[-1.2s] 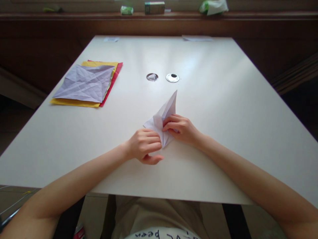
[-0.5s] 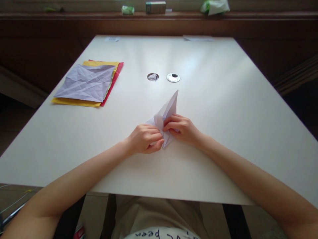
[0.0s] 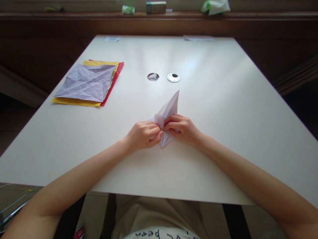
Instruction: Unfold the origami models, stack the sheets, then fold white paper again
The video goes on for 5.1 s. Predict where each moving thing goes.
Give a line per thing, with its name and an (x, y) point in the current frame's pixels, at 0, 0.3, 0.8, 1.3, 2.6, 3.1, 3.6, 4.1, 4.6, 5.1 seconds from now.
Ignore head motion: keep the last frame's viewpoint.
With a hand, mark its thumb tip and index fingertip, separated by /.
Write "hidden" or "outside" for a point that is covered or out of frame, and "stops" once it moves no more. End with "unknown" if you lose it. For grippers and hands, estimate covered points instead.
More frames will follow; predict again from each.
white folded origami paper: (164, 121) (164, 121) (165, 120) (165, 120) (164, 121) (165, 124) (165, 125) (163, 131) stops
left hand: (161, 134)/(158, 137) (160, 131)/(157, 135) (159, 128)/(157, 131) (162, 132)/(162, 134) (157, 124)/(160, 122) (158, 126)/(156, 129) (158, 126)/(156, 130) (160, 125)/(158, 119) (159, 124)/(155, 125) (158, 124)/(151, 127)
right hand: (170, 127)/(165, 132) (170, 127)/(165, 132) (170, 124)/(165, 130) (170, 123)/(165, 127) (170, 122)/(164, 125) (169, 124)/(163, 125) (171, 123)/(163, 122) (172, 128)/(159, 129) (171, 128)/(160, 129) (172, 130)/(163, 131)

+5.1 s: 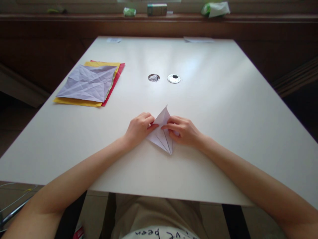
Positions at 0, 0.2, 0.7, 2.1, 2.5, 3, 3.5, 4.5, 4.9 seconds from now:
white folded origami paper: (162, 131) (164, 131) (164, 135) (164, 139) (164, 139) (164, 138) (168, 124) (156, 123) (158, 123)
left hand: (158, 124)/(152, 127) (158, 124)/(152, 126) (160, 128)/(153, 129) (165, 135)/(170, 133) (168, 142)/(168, 140) (163, 135)/(165, 132) (164, 133)/(168, 127) (161, 130)/(163, 117) (162, 132)/(162, 115)
right hand: (172, 130)/(163, 131) (175, 124)/(171, 115) (168, 125)/(163, 114) (165, 130)/(164, 133) (165, 130)/(162, 132) (166, 128)/(165, 129) (170, 118)/(180, 97) (166, 124)/(159, 116) (159, 137)/(160, 113)

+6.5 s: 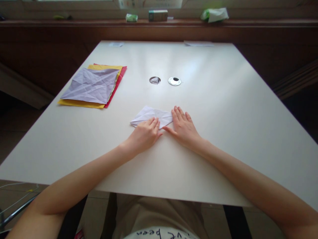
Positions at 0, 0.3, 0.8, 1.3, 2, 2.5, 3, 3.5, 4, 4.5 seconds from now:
white folded origami paper: (155, 118) (154, 117) (153, 118) (154, 119) (154, 121) (155, 121) (154, 120) (161, 132) (161, 131) (164, 130)
left hand: (162, 133)/(160, 123) (163, 143)/(160, 126) (166, 150)/(160, 128) (167, 149)/(161, 131) (162, 133)/(160, 120) (160, 132)/(161, 120) (156, 129)/(165, 123) (153, 121)/(161, 123) (154, 118)/(160, 116) (158, 130)/(166, 123)

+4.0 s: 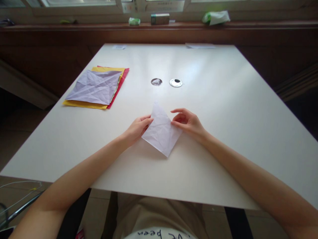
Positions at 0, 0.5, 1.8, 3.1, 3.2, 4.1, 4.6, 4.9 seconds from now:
white folded origami paper: (162, 131) (165, 131) (165, 128) (164, 120) stops
left hand: (156, 118)/(161, 117) (159, 131)/(167, 124) (163, 146)/(166, 121) (163, 136)/(167, 126) (162, 135)/(165, 125) (161, 134)/(164, 110) stops
right hand: (172, 123)/(171, 113) (174, 122)/(170, 119) (172, 123)/(166, 124) (172, 122)/(167, 119) (174, 121)/(169, 120) (181, 117)/(178, 118) (179, 120)/(171, 123) (176, 123)/(170, 124)

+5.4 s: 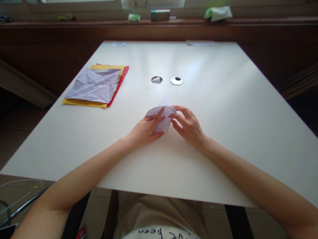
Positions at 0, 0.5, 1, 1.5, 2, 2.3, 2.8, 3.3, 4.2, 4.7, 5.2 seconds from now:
left hand: (162, 133)/(164, 108) (162, 135)/(167, 110) (163, 135)/(168, 111) (162, 135)/(166, 109) (162, 136)/(168, 111) (160, 144)/(169, 117) (160, 135)/(168, 119) (162, 137)/(169, 122) (170, 123)/(165, 119) (168, 113)/(166, 113) (169, 121)/(167, 120)
right hand: (174, 120)/(168, 118) (172, 122)/(168, 122) (172, 122)/(166, 121) (172, 121)/(175, 104) (167, 123)/(169, 108) (168, 122)/(169, 108) (168, 123)/(169, 109) (167, 123)/(169, 108) (163, 129)/(166, 110) stops

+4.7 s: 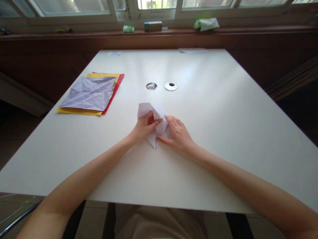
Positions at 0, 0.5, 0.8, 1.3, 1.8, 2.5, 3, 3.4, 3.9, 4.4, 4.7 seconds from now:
left hand: (162, 120)/(160, 119) (164, 128)/(162, 126) (161, 128)/(163, 129) (159, 128)/(159, 129) (158, 127)/(158, 130) (159, 128)/(158, 130) (158, 128)/(158, 130) (162, 129)/(166, 127) (161, 129)/(163, 131) (160, 129)/(163, 128) (159, 129)/(161, 126)
right hand: (158, 137)/(162, 116) (157, 137)/(161, 117) (157, 137)/(162, 117) (160, 132)/(163, 115) (159, 138)/(161, 116) (156, 141)/(163, 116) (159, 134)/(162, 116) (164, 129)/(159, 120) (163, 130)/(160, 121) (166, 127)/(161, 120) (166, 127)/(162, 121)

